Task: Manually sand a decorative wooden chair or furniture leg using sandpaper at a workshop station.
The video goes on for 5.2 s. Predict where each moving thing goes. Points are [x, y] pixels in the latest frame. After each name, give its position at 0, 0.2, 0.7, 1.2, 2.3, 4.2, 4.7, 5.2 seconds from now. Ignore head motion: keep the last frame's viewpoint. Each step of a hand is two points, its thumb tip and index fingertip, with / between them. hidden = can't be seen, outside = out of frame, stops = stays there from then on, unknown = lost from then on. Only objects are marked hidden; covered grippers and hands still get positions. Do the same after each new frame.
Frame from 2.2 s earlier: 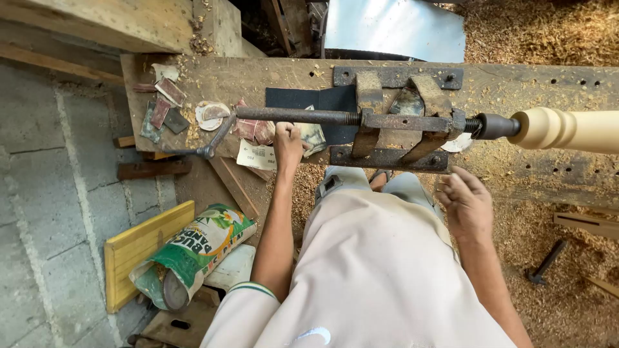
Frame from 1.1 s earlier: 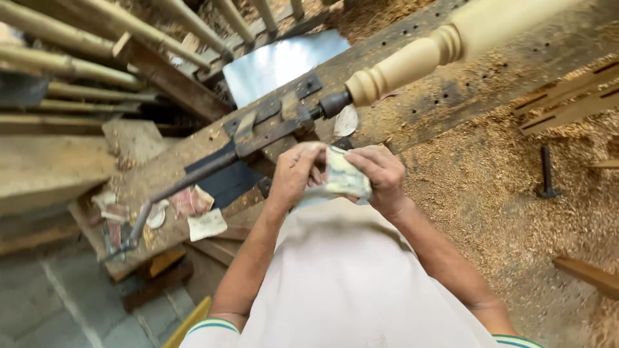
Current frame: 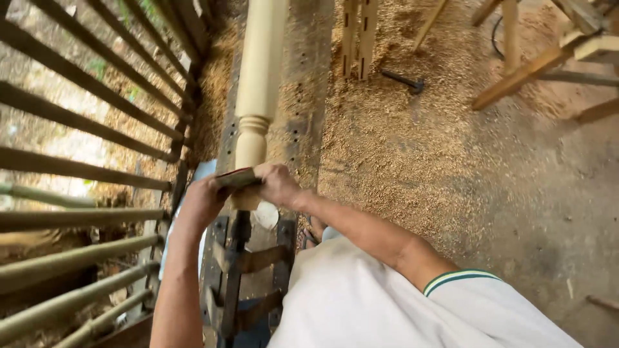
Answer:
worn green-grey sandpaper sheet: [237, 179] [233, 180] [237, 212] hidden [257, 195] [269, 240] stops
pale yellow turned wooden leg: [259, 77] [259, 77] [259, 77] [259, 77] [259, 77] [303, 87] [305, 79] [303, 89]
left hand: [230, 187]/[233, 181] [230, 188]/[234, 179] [232, 211]/[237, 191] unknown
right hand: [242, 187]/[239, 182] [242, 188]/[246, 186] [265, 201]/[263, 200] [260, 219]/[259, 208] [262, 196]/[268, 195] [243, 182]/[252, 178] [243, 189]/[247, 181] [245, 192]/[249, 186]

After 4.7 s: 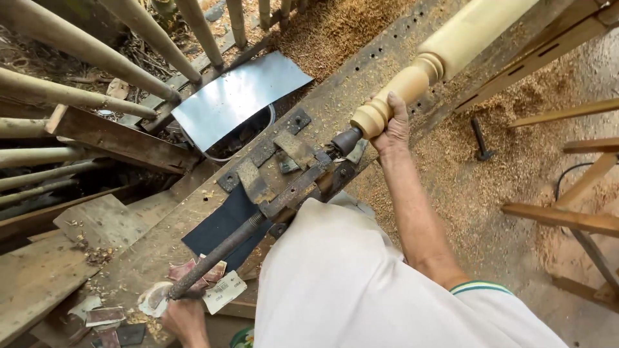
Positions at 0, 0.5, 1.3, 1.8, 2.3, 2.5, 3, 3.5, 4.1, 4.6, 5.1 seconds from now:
pale yellow turned wooden leg: [469, 37] [459, 45] [471, 34] [476, 24] [547, 105] [543, 128] [457, 185] [509, 177] [485, 113] [442, 15] [442, 15]
metal tailstock screw with crank handle: [218, 254] [201, 268] [196, 256] [226, 233] [226, 233] hidden hidden hidden hidden hidden hidden
left hand: [181, 283]/[184, 290] [70, 280]/[88, 281] [43, 303]/[57, 291] unknown
right hand: [391, 95]/[382, 90] [386, 99]/[377, 95] [393, 96]/[379, 87] [394, 117]/[381, 108] [540, 228]/[507, 203] [564, 272]/[527, 247] [498, 317]/[488, 294] [598, 296]/[599, 281] [618, 99]/outside outside [484, 227]/[482, 231]

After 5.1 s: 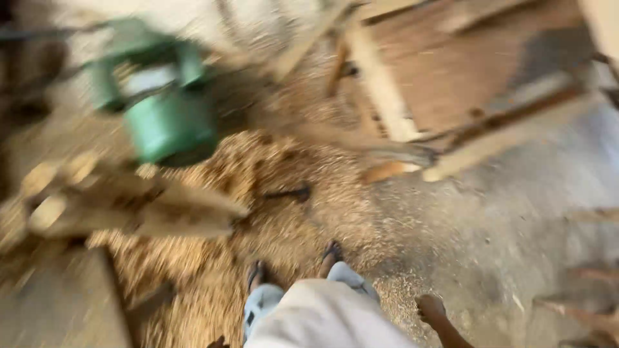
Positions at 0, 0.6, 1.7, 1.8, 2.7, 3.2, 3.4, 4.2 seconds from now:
pinkish turned wooden leg with mortise slots: hidden outside outside outside outside outside [605, 177] outside
left hand: [236, 298]/[235, 307] [414, 194]/[411, 192] [514, 149]/[505, 150] [531, 149]/[520, 148] [598, 58]/[609, 72] [556, 102]/[569, 84] [471, 239]/[472, 178] outside/[356, 342]
right hand: [412, 293]/[416, 301] [423, 281]/[419, 282] [604, 10]/outside [594, 5]/outside outside [589, 175]/[585, 137] [581, 175]/[565, 139] [414, 306]/[379, 292]

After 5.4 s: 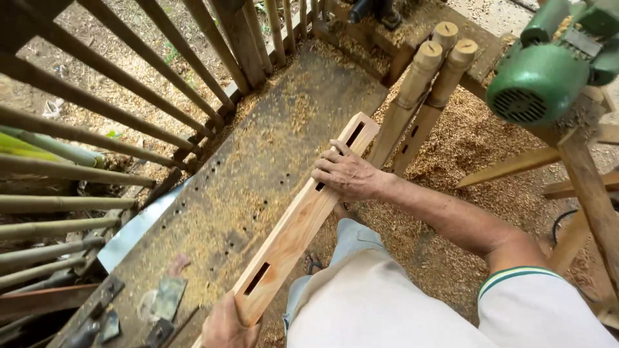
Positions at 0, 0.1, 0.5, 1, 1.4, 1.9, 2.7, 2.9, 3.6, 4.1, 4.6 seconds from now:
pinkish turned wooden leg with mortise slots: [290, 232] [283, 222] [267, 175] [271, 158] [271, 155] [272, 162] [274, 161] [277, 160] [277, 143] [294, 89] [260, 70]
left hand: [254, 317]/[230, 291] [245, 305]/[221, 277] [220, 256]/[194, 229] [241, 218]/[222, 206] [247, 221]/[228, 201] [251, 223]/[230, 206] [252, 227]/[230, 208] [251, 231]/[224, 208] [285, 154]/[281, 141] [280, 151]/[275, 136] [272, 196]/[271, 185]
right hand: [338, 194]/[313, 175] [327, 176]/[306, 160] [310, 132]/[298, 115] [296, 114]/[284, 105] [294, 117]/[284, 103] [297, 118]/[284, 105] [302, 119]/[286, 103] [306, 117]/[290, 102] [246, 146]/[231, 124] [206, 206]/[191, 178] [199, 181]/[192, 175]

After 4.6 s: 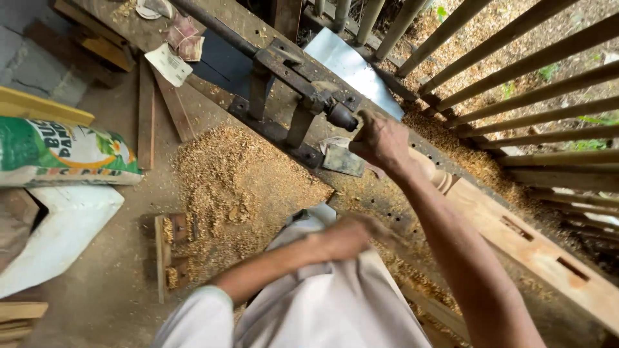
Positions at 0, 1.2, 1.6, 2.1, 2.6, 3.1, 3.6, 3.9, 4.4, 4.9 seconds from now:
pinkish turned wooden leg with mortise slots: [522, 237] [485, 206] [487, 206] [487, 203] [485, 207] [488, 205] [484, 202] [483, 203] [480, 203] [475, 199]
metal tailstock screw with crank handle: [213, 24] [144, 25] [148, 30] [147, 24] [149, 27] [150, 28] [150, 22] [148, 27] [147, 32] [138, 36]
left hand: [373, 243]/[383, 238] outside [93, 10]/[102, 13] outside/[10, 12] outside outside outside [0, 19]/[19, 26] [73, 32]/[88, 35] [100, 1]/[109, 5]
right hand: [362, 137]/[365, 124] [347, 140]/[347, 129] [345, 139]/[348, 132] [345, 138]/[347, 131] [343, 143]/[348, 131] [345, 145]/[347, 129] [342, 143]/[346, 129] [342, 143]/[346, 130] [341, 144]/[344, 131] [337, 149]/[339, 131]

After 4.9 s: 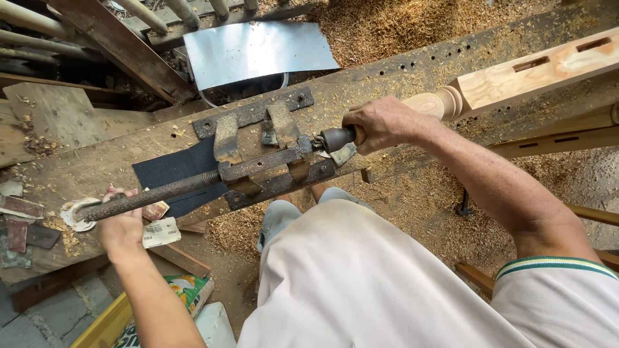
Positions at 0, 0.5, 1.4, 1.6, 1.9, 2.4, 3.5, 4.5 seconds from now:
pinkish turned wooden leg with mortise slots: [537, 72] [540, 74] [543, 71] [538, 69] [545, 65] [589, 61] stops
metal tailstock screw with crank handle: [148, 197] [150, 197] [154, 201] [153, 206] [160, 200] [198, 192] [196, 207] [202, 199]
left hand: [105, 197]/[112, 194] [105, 200]/[113, 191] [99, 259]/[98, 260] [98, 195]/[110, 192] [24, 164]/[54, 162] [93, 267]/[105, 263] [167, 244]/[185, 234] [380, 188]/[366, 169]
right hand: [365, 143]/[353, 126] [366, 151]/[356, 134] [371, 148]/[360, 136] [371, 144]/[351, 130] [377, 142]/[357, 114] [395, 172]/[395, 167] [383, 143]/[388, 141] [408, 161]/[399, 150]

